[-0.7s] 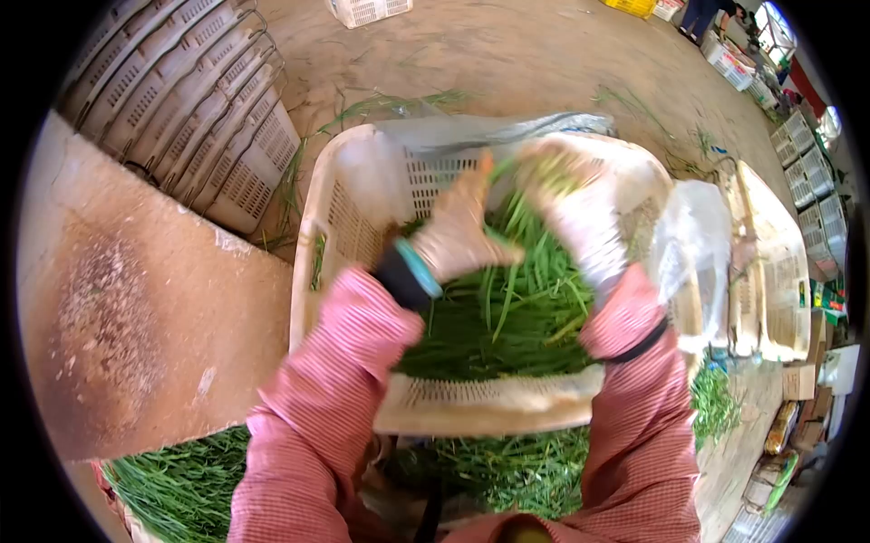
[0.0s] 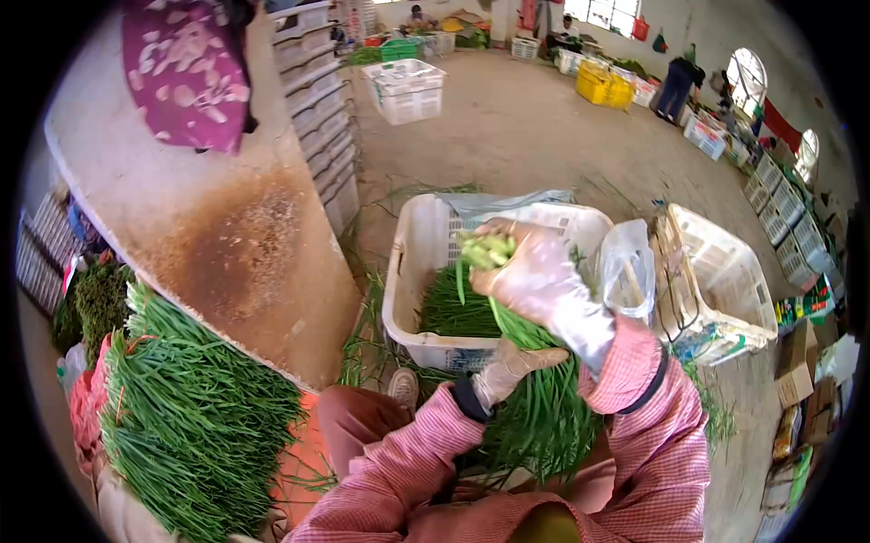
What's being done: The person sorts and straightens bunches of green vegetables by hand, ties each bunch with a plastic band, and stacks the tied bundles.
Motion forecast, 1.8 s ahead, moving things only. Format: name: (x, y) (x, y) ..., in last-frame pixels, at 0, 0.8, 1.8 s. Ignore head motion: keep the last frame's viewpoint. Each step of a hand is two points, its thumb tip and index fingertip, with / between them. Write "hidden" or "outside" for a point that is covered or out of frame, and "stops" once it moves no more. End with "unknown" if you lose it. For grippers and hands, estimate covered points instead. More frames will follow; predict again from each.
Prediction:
bunch of long green vegetables: (530, 339) (507, 361) (459, 388)
left hand: (557, 359)/(544, 296) (486, 455)/(487, 411) (403, 372)/(464, 323)
right hand: (472, 273)/(479, 229) (511, 361)/(510, 343) (580, 412)/(567, 417)

